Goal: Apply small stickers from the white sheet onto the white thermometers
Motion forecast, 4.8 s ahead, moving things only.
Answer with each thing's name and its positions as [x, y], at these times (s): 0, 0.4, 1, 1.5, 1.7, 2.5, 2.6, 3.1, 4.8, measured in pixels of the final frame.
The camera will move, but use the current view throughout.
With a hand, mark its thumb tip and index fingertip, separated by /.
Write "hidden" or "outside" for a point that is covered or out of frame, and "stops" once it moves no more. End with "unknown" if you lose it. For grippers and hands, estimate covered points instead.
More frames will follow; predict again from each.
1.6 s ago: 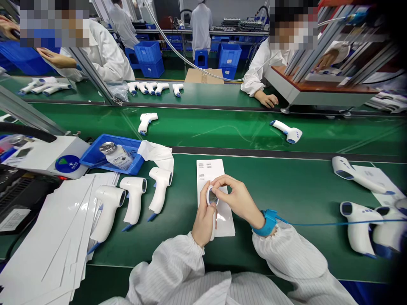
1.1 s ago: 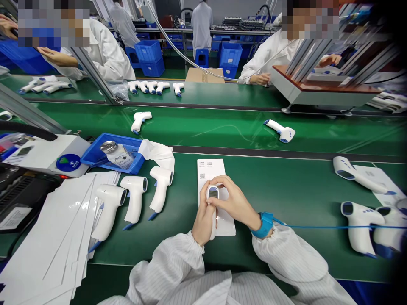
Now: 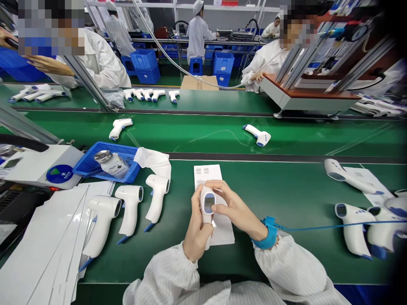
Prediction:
white and blue thermometer: [207, 213] [201, 210] [83, 110] stops
white and blue thermometer: [258, 135] [258, 135] [244, 130] [204, 189] [185, 203] [188, 182] [188, 183] [201, 206] [211, 221]
left hand: [214, 222]/[201, 186] [202, 197]/[197, 185] [192, 196]/[192, 191] [192, 186]/[194, 175] [194, 194]/[180, 176] [198, 174]/[186, 159] [198, 174]/[187, 159] [211, 194]/[197, 177] [215, 214]/[204, 190]
right hand: [212, 206]/[205, 188] [210, 200]/[208, 190] [228, 125]/[233, 121] [215, 178]/[210, 161] [209, 182]/[205, 179] [198, 178]/[197, 180] [198, 179]/[198, 182] [212, 204]/[213, 206] [213, 200]/[213, 202]

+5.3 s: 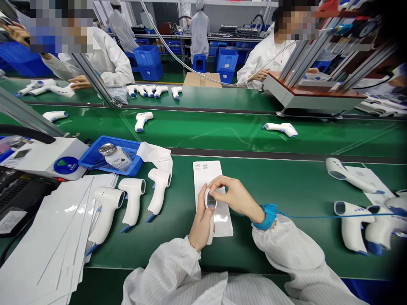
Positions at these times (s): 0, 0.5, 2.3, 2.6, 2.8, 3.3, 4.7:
white and blue thermometer: [210, 211] [210, 210] [196, 114] stops
white and blue thermometer: [283, 129] [283, 129] [248, 123] [224, 134] [196, 182] [191, 179] [223, 193]
right hand: [213, 193]/[213, 195] [207, 202]/[207, 189] [249, 120]/[254, 118] [222, 142]/[219, 132] [210, 168]/[204, 153] [214, 185]/[212, 172] [218, 211]/[220, 207]

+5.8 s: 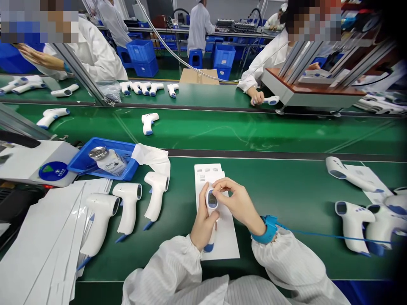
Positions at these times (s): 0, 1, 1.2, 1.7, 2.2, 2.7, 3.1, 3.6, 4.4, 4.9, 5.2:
white and blue thermometer: [211, 212] [211, 212] [211, 212] [212, 215] [211, 213] [209, 217] [206, 214] [204, 214] [211, 211] [209, 209] [196, 203]
left hand: [217, 212]/[207, 183] [213, 202]/[207, 184] [213, 202]/[207, 184] [214, 205]/[208, 185] [211, 194]/[207, 184] [206, 194]/[202, 185] [207, 197]/[202, 186] [204, 194]/[199, 184] [215, 219]/[206, 183] [212, 220]/[205, 181] [207, 197]/[186, 173]
right hand: [216, 193]/[215, 195] [215, 191]/[215, 194] [214, 191]/[214, 194] [210, 202]/[209, 188] [216, 194]/[218, 198] [217, 198]/[221, 192] [212, 197]/[215, 202] [212, 201]/[215, 192] [206, 211]/[204, 191] [205, 208]/[203, 192] [217, 187]/[212, 186]

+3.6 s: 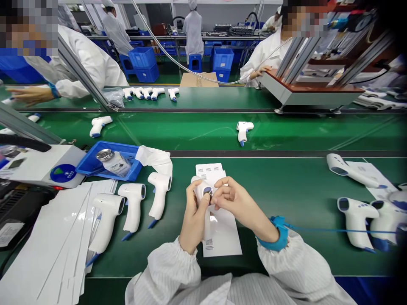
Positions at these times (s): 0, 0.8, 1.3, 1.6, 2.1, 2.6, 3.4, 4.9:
white and blue thermometer: [205, 207] [211, 204] [209, 202] [196, 195] [242, 116] [234, 120] stops
white and blue thermometer: [243, 130] [243, 130] [243, 130] [243, 130] [243, 130] [228, 155] [193, 215] [211, 219]
left hand: [206, 191]/[200, 182] [216, 214]/[207, 180] [213, 216]/[206, 179] [208, 194]/[188, 172] [224, 210]/[218, 188] [196, 183]/[187, 169] [202, 200]/[189, 184] [217, 211]/[205, 184]
right hand: [212, 197]/[216, 189] [207, 206]/[204, 187] [206, 203]/[203, 188] [217, 184]/[213, 183] [227, 130]/[230, 126] unknown

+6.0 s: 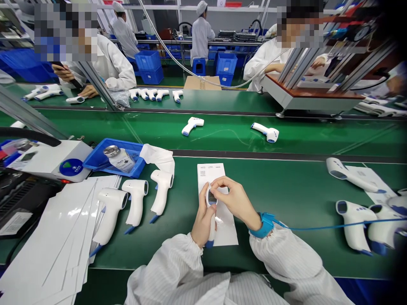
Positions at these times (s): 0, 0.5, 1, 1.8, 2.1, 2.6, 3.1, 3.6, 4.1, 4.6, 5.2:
white and blue thermometer: [211, 210] [210, 210] [210, 209] [209, 158] [172, 123] stops
white and blue thermometer: [267, 132] [267, 132] [267, 132] [267, 132] [234, 123] [203, 179] [187, 176] [186, 176] [193, 188] [209, 195] [214, 192]
left hand: [213, 202]/[205, 184] [213, 200]/[205, 185] [212, 200]/[205, 185] [210, 191]/[196, 172] [217, 201]/[220, 193] [197, 182]/[199, 170] [199, 177]/[184, 164] [200, 176]/[186, 163] [211, 182]/[195, 167] [220, 202]/[210, 179] [222, 202]/[210, 177]
right hand: [214, 190]/[213, 192] [214, 190]/[213, 192] [210, 195]/[209, 189] [210, 173]/[209, 160] [226, 124]/[230, 122] [214, 172]/[210, 154] [204, 171]/[201, 172] [202, 174]/[202, 175] [211, 192]/[214, 194] [219, 189]/[219, 192] [217, 186]/[217, 188]

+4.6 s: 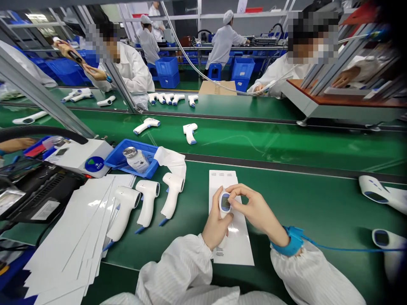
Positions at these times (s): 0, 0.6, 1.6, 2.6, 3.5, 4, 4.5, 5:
white and blue thermometer: [225, 210] [232, 208] [233, 208] [233, 208] [235, 211] [234, 211] stops
left hand: [232, 213]/[222, 187] [233, 214]/[222, 185] [234, 210]/[221, 185] [231, 213]/[222, 186] [228, 206]/[220, 187] [227, 205]/[221, 187] unknown
right hand: [231, 200]/[231, 203] [230, 196]/[230, 199] [229, 200]/[229, 202] [229, 195]/[229, 197] [230, 196]/[229, 198] [231, 196]/[229, 197] [232, 198]/[232, 200] [227, 209]/[230, 208]

